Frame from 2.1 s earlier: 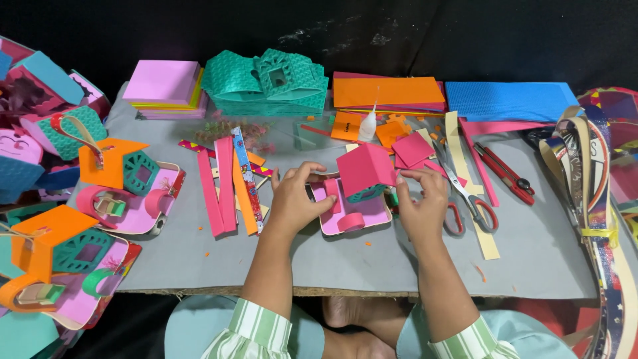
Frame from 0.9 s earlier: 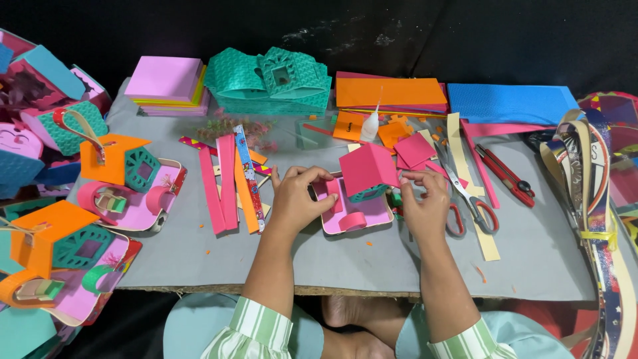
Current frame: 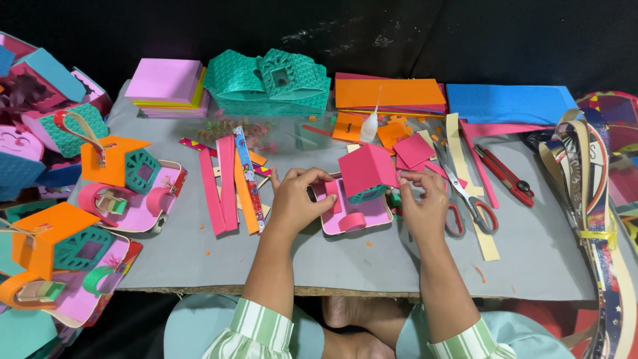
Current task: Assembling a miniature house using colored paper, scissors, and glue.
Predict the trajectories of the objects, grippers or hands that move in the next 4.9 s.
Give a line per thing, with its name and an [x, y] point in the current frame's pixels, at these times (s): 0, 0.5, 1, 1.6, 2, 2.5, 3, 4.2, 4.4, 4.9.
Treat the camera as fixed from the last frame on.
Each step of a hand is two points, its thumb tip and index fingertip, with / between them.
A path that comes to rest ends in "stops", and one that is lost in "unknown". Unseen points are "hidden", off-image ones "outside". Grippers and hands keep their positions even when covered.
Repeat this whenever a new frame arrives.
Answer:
short pink foam strip: [333, 196] [333, 196] [343, 176] [442, 151] [429, 145] [431, 154] [434, 163] stops
notched orange foam piece: [395, 132] [395, 132] [395, 132] [395, 132] [395, 132] [395, 128] [431, 110] [472, 167] [472, 167] [485, 170]
left hand: [332, 200]/[330, 181] [333, 199]/[330, 180] [351, 188]/[334, 166] [342, 176]/[331, 159] [325, 176]/[324, 163] [323, 177]/[328, 167] [320, 174]/[325, 165] [301, 165]/[311, 159] [302, 165]/[313, 159] [306, 167]/[317, 163]
right hand: [402, 182]/[402, 177] [402, 182]/[401, 178] [391, 204]/[394, 191] [437, 175]/[434, 173] [436, 156]/[437, 140] [400, 132]/[415, 129] [443, 108]/[446, 105] [482, 167]/[478, 157] [479, 167]/[478, 157] [492, 168]/[490, 160]

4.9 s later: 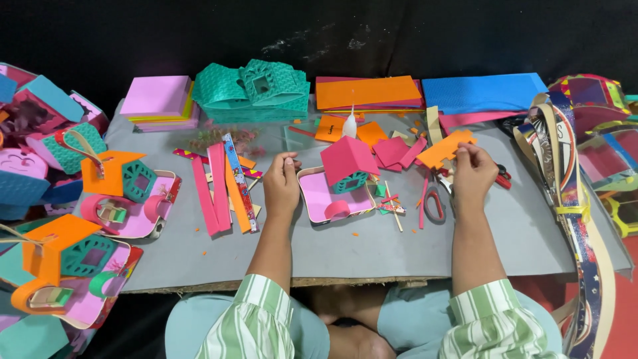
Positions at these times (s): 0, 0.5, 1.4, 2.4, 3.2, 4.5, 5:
short pink foam strip: [413, 153] [413, 153] [413, 153] [415, 137] [378, 148] [344, 159] [395, 132]
notched orange foam piece: [446, 150] [462, 149] [423, 158] [285, 131] [291, 142] [312, 151] [305, 150]
left hand: [287, 161]/[298, 156] [286, 164]/[297, 159] [272, 164]/[284, 159] [276, 140]/[258, 150] [298, 163]/[294, 142] [326, 183]/[305, 132] [315, 177]/[290, 135]
right hand: [460, 150]/[458, 144] [481, 152]/[480, 146] [440, 158]/[445, 152] [405, 145]/[406, 139] [385, 159]/[379, 147] [353, 181]/[352, 152] [406, 144]/[411, 128]

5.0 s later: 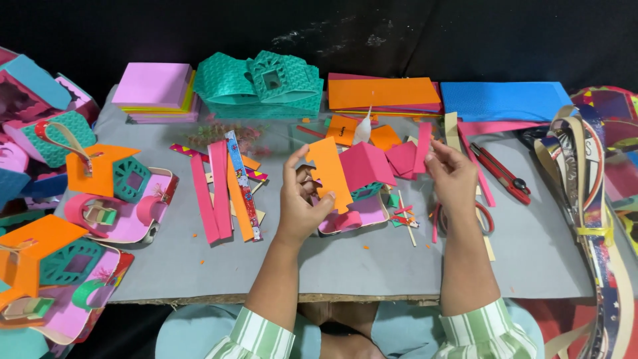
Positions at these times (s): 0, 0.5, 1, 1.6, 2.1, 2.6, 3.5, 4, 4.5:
notched orange foam piece: [329, 175] [312, 170] [309, 169] [306, 168] [296, 167] [349, 170] [404, 180] [358, 112] [370, 118]
scissors with red and grey handles: [459, 204] [455, 196] [460, 194] [445, 178] [389, 179] [373, 145] [451, 144] [411, 174] [395, 179]
left hand: [331, 195]/[305, 147] [314, 189]/[285, 148] [309, 182]/[279, 150] [306, 176]/[275, 145] [300, 178]/[257, 153] [355, 181]/[306, 171] [395, 197]/[395, 181] [359, 138]/[352, 123] [367, 143]/[360, 128]
right hand: [429, 158]/[435, 142] [466, 217]/[475, 217] [483, 211]/[490, 215] [458, 199]/[437, 180] [359, 199]/[383, 180] [364, 193]/[366, 167] [422, 161]/[440, 148] [398, 194]/[390, 198] [388, 206]/[385, 203]

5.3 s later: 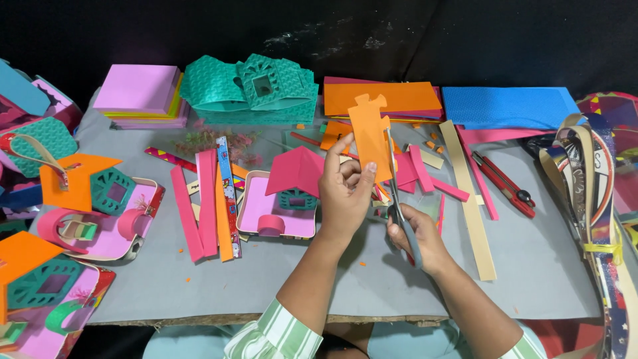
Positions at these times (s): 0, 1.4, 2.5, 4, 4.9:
notched orange foam piece: [371, 138] [388, 150] [407, 163] [369, 148] [366, 145]
scissors with red and grey handles: [395, 199] [406, 202] [422, 198] [401, 205] [396, 204]
left hand: [369, 166]/[351, 137] [385, 176]/[366, 136] [401, 188]/[388, 146] [372, 173]/[352, 143] [369, 171]/[347, 141]
right hand: [387, 224]/[388, 231] [393, 215]/[397, 227] [399, 209]/[403, 223] [387, 228]/[387, 217] [385, 225]/[394, 232]

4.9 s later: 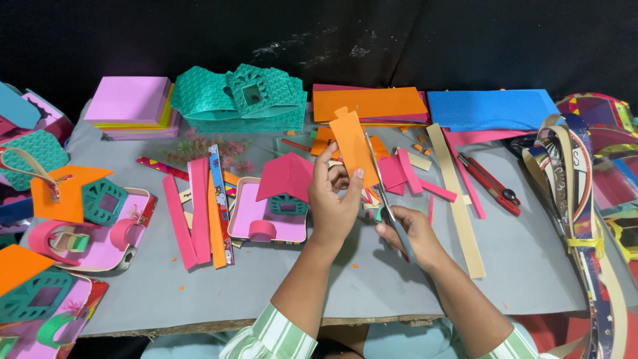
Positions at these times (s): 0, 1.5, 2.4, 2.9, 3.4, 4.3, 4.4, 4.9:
notched orange foam piece: [354, 149] [374, 155] [388, 164] [380, 159] [386, 163] [388, 167] [387, 166] [353, 140]
scissors with red and grey handles: [386, 205] [391, 203] [403, 202] [399, 201] [405, 196] [404, 195] [403, 194] [376, 206]
left hand: [358, 174]/[336, 145] [374, 180]/[349, 139] [385, 189]/[369, 147] [377, 183]/[359, 141] [382, 187]/[368, 146] [383, 188]/[371, 148] [383, 188]/[370, 148] [350, 164]/[328, 130]
right hand: [375, 226]/[384, 233] [380, 218]/[384, 225] [385, 212]/[392, 225] [382, 213]/[383, 211] [387, 212]/[387, 205] [386, 205]/[389, 212] [385, 205]/[389, 214] [367, 230]/[366, 223]

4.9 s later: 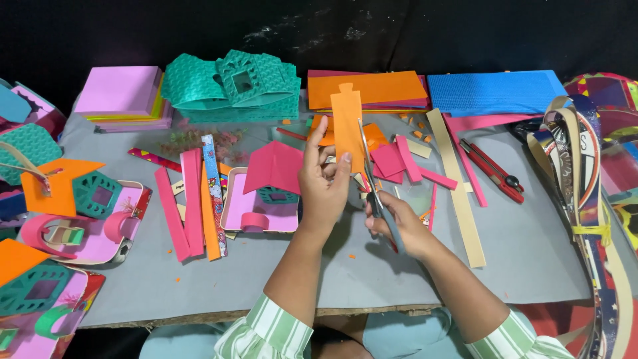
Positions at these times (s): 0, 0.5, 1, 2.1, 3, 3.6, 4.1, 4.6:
notched orange foam piece: [348, 129] [344, 127] [349, 130] [346, 132] [365, 152] stops
scissors with red and grey handles: [374, 197] [375, 197] [378, 196] [382, 191] [408, 180] [407, 183] [407, 184] [416, 177]
left hand: [345, 154]/[322, 119] [345, 154]/[315, 128] [351, 157]/[322, 129] [351, 158]/[344, 134] [336, 161]/[352, 138] stops
right hand: [364, 222]/[364, 214] [364, 224]/[363, 219] [368, 210]/[374, 220] [369, 215]/[370, 209] [401, 204]/[393, 199] [398, 208]/[392, 199] [397, 203]/[400, 207] [401, 194]/[402, 199]

